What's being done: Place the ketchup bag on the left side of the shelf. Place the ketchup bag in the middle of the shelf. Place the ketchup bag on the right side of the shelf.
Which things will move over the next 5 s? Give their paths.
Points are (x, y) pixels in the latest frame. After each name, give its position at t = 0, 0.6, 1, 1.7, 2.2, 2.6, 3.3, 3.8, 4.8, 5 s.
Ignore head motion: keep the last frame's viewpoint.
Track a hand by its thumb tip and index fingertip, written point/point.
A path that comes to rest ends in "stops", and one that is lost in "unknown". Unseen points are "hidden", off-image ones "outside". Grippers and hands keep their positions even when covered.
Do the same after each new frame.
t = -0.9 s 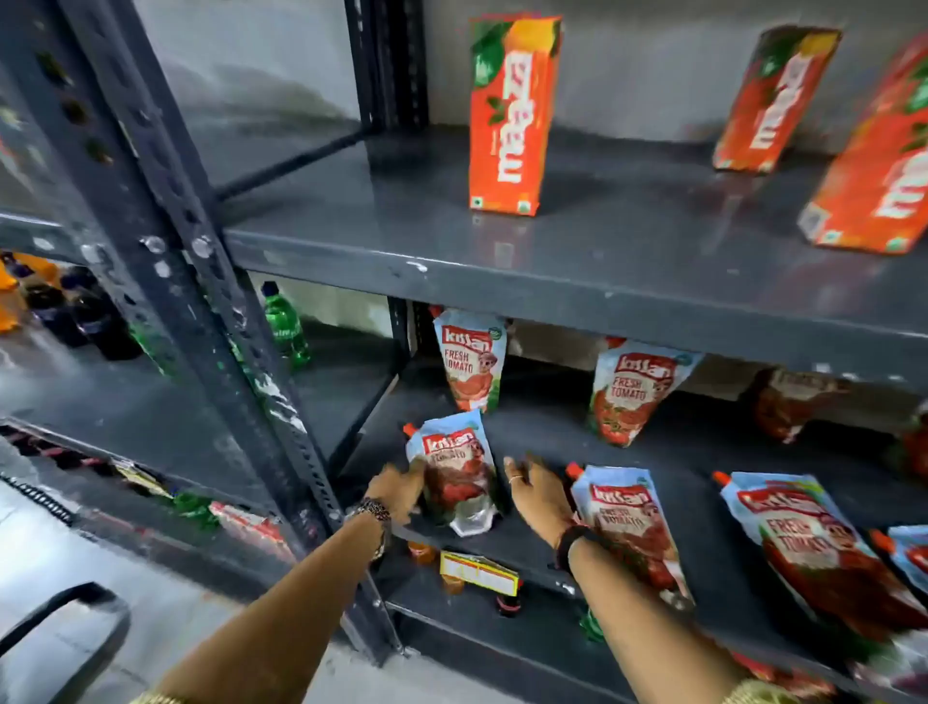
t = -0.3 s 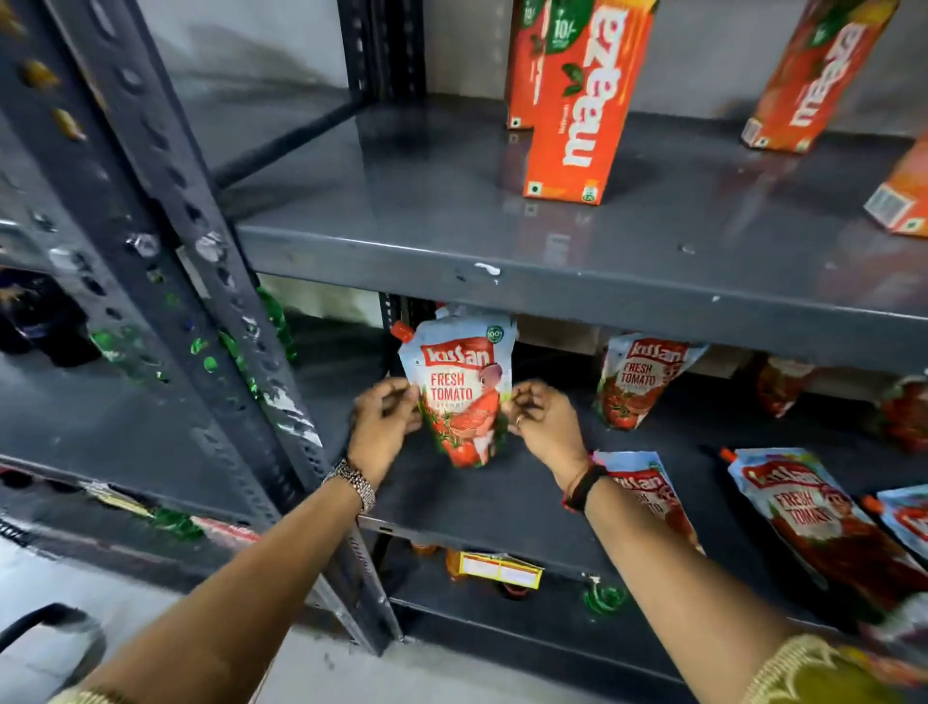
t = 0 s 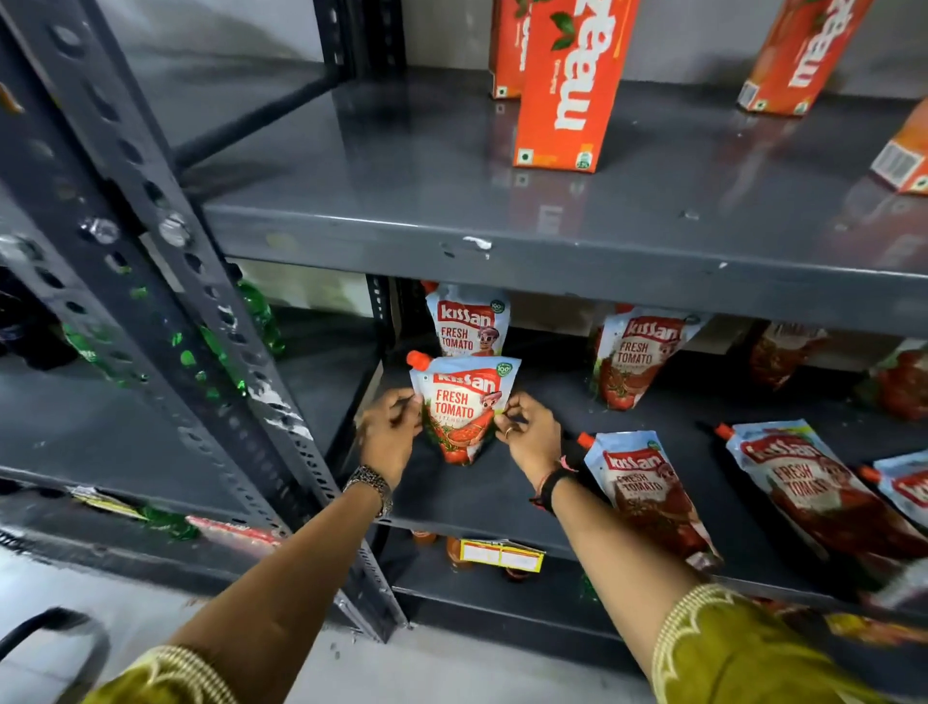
small Kissan ketchup pouch: (648, 495) (647, 498) (667, 459) (658, 430) stops
large Kissan ketchup pouch: (809, 494) (809, 494) (809, 494) (809, 494) (782, 497) (826, 412) (885, 433) stops
large Kissan ketchup pouch: (909, 489) (909, 489) (909, 489) (909, 489) (909, 489) (909, 489) outside outside outside outside
left hand: (416, 400)/(415, 395) (565, 474)/(574, 479) (622, 464)/(625, 451) (600, 458)/(593, 435) (805, 504)/(804, 503) (835, 422)/(847, 425) (925, 531)/(916, 535) outside outside outside
right hand: (499, 423)/(499, 418) (683, 483)/(683, 498) (702, 452)/(688, 461) (762, 442)/(762, 420) (867, 494)/(893, 512) outside outside outside outside outside

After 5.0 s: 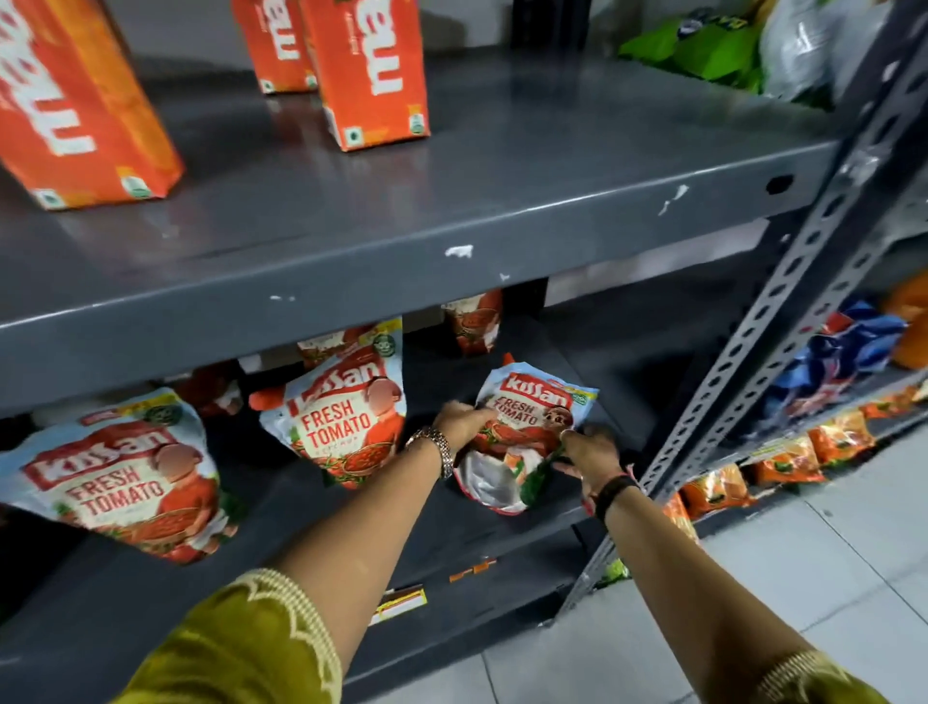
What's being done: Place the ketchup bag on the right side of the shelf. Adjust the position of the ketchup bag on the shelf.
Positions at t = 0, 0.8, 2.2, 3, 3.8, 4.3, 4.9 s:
large Kissan ketchup pouch: (128, 479) (128, 479) (128, 479) (133, 486) (163, 465) stops
large Kissan ketchup pouch: (342, 409) (342, 409) (362, 403) (370, 406) stops
large Kissan ketchup pouch: (519, 433) (517, 365) (532, 362) (532, 362) (532, 362) (532, 362) hidden
left hand: (500, 417)/(494, 426) (493, 408)/(483, 368) (294, 432)/(321, 411) outside/(73, 483) outside outside outside
right hand: (558, 435)/(558, 425) (574, 379)/(574, 348) (402, 442)/(407, 373) (201, 515)/(235, 436) (109, 601)/(103, 558) outside outside

